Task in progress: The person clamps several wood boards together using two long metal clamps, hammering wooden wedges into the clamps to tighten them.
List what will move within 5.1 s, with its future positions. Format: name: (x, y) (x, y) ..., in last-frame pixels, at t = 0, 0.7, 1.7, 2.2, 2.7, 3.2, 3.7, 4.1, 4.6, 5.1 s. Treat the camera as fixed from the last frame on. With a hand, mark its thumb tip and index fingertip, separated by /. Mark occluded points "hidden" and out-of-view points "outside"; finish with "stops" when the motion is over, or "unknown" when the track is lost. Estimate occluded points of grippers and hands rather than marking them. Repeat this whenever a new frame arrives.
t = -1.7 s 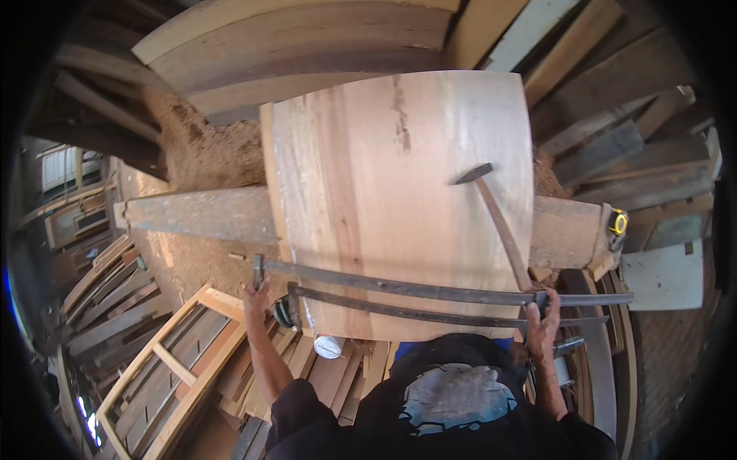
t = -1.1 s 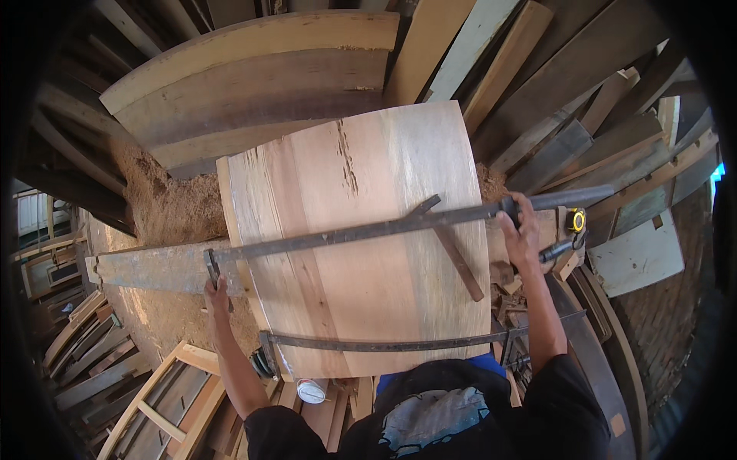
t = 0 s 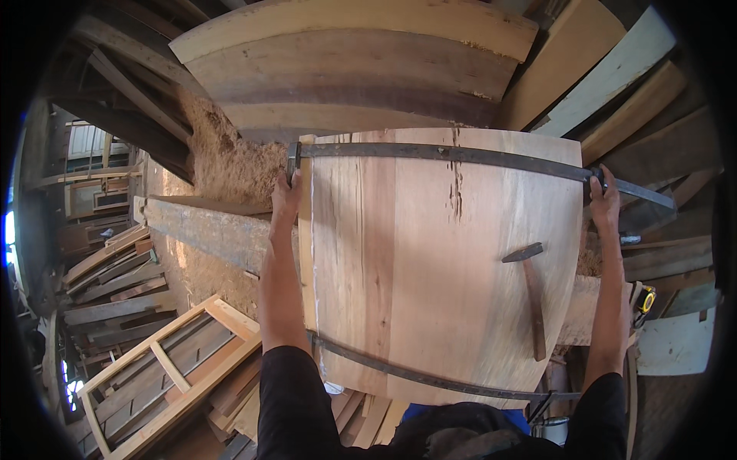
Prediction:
long metal bar clamp: (458, 154) (468, 158) (459, 160) (468, 161) (479, 161) (481, 162) (471, 160) (463, 162) (464, 164) (466, 169)
left hand: (296, 173)/(288, 179) (297, 182)/(296, 189) (299, 183)/(298, 189) (305, 181)/(306, 185) (287, 184)/(285, 186) (290, 184)/(288, 187) (302, 177)/(300, 183) (299, 184)/(298, 191) (299, 183)/(295, 192) (335, 126)/(328, 129)
right hand: (591, 177)/(599, 167) (596, 174)/(605, 163) (589, 177)/(604, 161) (618, 193)/(634, 186) (629, 217)/(623, 214) (631, 226)/(626, 224) (636, 226)/(630, 225) (628, 214)/(624, 221) (633, 219)/(623, 213) (632, 217)/(627, 224)

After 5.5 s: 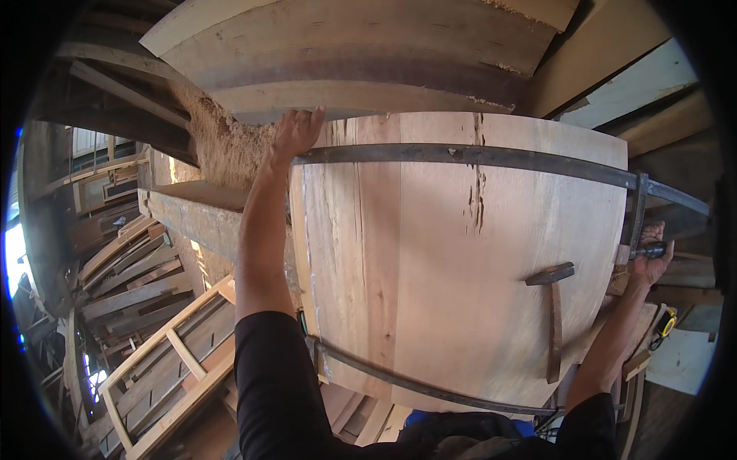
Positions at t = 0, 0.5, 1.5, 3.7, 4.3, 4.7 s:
long metal bar clamp: (481, 155) (491, 156) (496, 155) (492, 144) (498, 148) (494, 155)
left hand: (318, 118)/(317, 105) (328, 111)/(324, 104) (306, 118)/(308, 106) (327, 106)/(325, 106) (327, 98)/(320, 105) (321, 90)/(323, 114)
right hand: (670, 237)/(662, 221) (668, 235)/(663, 242) (672, 237)/(665, 233) (674, 235)/(672, 233) (669, 229)/(669, 240) (671, 235)/(665, 228)

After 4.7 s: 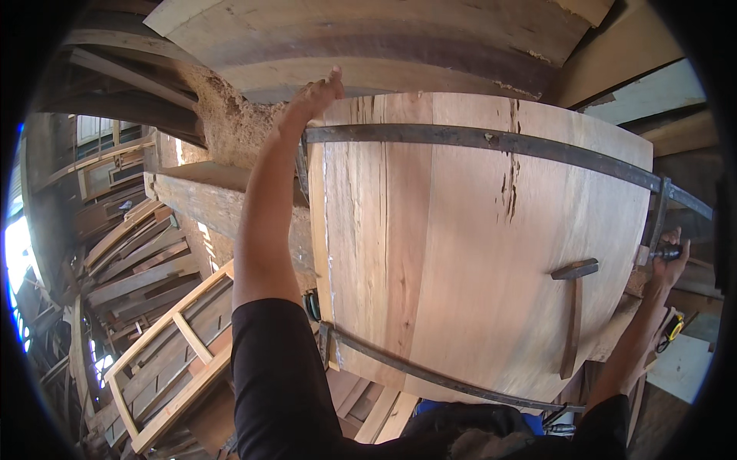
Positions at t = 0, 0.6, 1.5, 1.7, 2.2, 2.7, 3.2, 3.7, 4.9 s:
long metal bar clamp: (512, 143) (518, 143) (527, 112) (521, 113) (516, 128) (510, 136) (519, 143) (519, 143) (542, 147)
left hand: (338, 69)/(339, 94) (342, 67)/(335, 90) (347, 340)/(344, 328) (344, 346)/(342, 331) (309, 322)/(317, 310) (298, 99)/(302, 107) (318, 92)/(330, 102) (353, 79)/(346, 91) (337, 67)/(328, 86)
right hand: (682, 237)/(677, 229) (683, 234)/(681, 242) (683, 217)/(681, 227) (680, 214)/(678, 223) (680, 226)/(673, 219) (682, 232)/(675, 221) (687, 243)/(684, 235) (686, 239)/(683, 238) (687, 246)/(683, 239)

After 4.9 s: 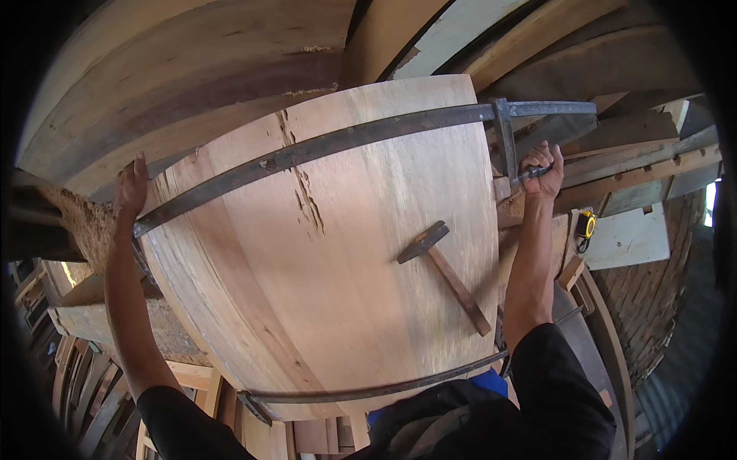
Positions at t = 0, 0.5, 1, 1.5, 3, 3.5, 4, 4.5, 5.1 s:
long metal bar clamp: (334, 141) (333, 139) (323, 109) stops
long metal bar clamp: (370, 393) (370, 393) (370, 393) (380, 372) (407, 339) (379, 324) (402, 345) (420, 348) (424, 341)
small wooden block: (571, 271) (571, 271) (571, 271) (571, 271) (571, 271) (557, 262) (464, 358) (478, 355) (487, 359)
left hand: (140, 152)/(143, 172) (142, 154)/(140, 155) (105, 285)/(104, 263) (257, 385)/(249, 377) (235, 381)/(225, 374) (233, 381)/(222, 373) (348, 384)/(326, 370) (470, 362)/(468, 345) (473, 367)/(487, 347)
right hand: (558, 147)/(549, 144) (547, 141)/(545, 152) (526, 230)/(532, 215) (553, 318)/(561, 311) (512, 309)/(523, 291) (558, 247)/(565, 241) (469, 338)/(475, 334) (511, 321)/(524, 304) (498, 317)/(509, 293)

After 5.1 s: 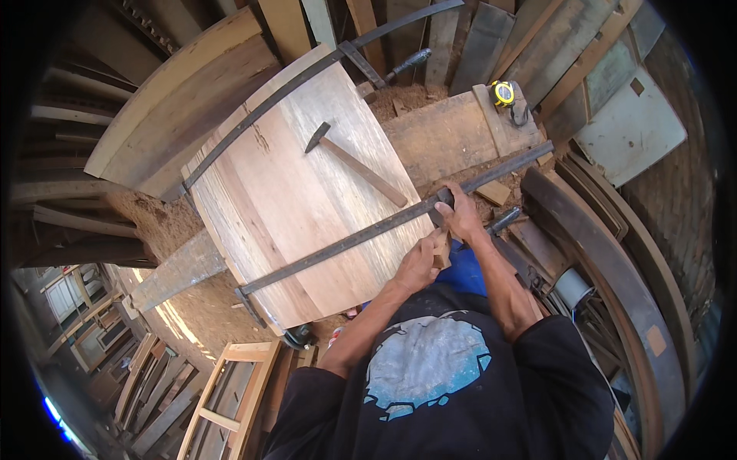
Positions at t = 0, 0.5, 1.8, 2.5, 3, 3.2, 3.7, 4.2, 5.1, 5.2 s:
small wooden block: (439, 248) (449, 247) (449, 246) (450, 249) (454, 253) (457, 254) (452, 251) (453, 242) stops
left hand: (436, 265)/(436, 235) (443, 262)/(451, 232) (447, 255)/(448, 236) (443, 246)/(442, 231) (460, 259)/(446, 226) (460, 259)/(451, 224) (454, 260)/(448, 226) (451, 257)/(438, 222) (260, 300)/(256, 304) (260, 301)/(257, 304)
right hand: (441, 205)/(448, 181) (446, 196)/(454, 174) (439, 192)/(446, 171) (440, 193)/(446, 171) (441, 193)/(446, 171) (442, 192)/(449, 170) (439, 194)/(448, 170) (438, 194)/(451, 167) (448, 187)/(454, 168) (448, 187)/(451, 167)

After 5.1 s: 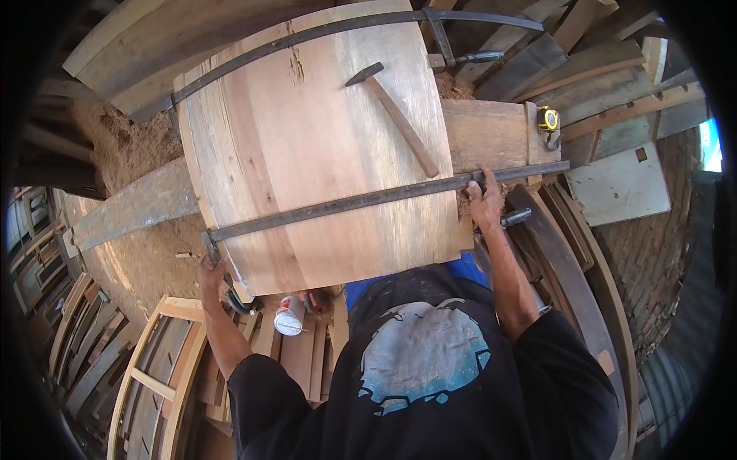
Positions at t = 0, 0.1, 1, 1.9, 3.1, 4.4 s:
long metal bar clamp: (368, 199) (367, 200) (365, 203) (333, 222) (346, 222) (385, 197)
small wooden block: (465, 233) (465, 233) hidden hidden (500, 248) (420, 235)
left hand: (224, 260)/(218, 263) (224, 261)/(219, 263) (216, 261)/(216, 258) (195, 259)/(196, 259) (201, 259)/(207, 261) (331, 253)/(323, 226)
right hand: (472, 183)/(481, 167) (472, 182)/(481, 165) (478, 179)/(487, 165) (483, 225)/(487, 222) (501, 249)/(513, 237) (478, 184)/(488, 168)

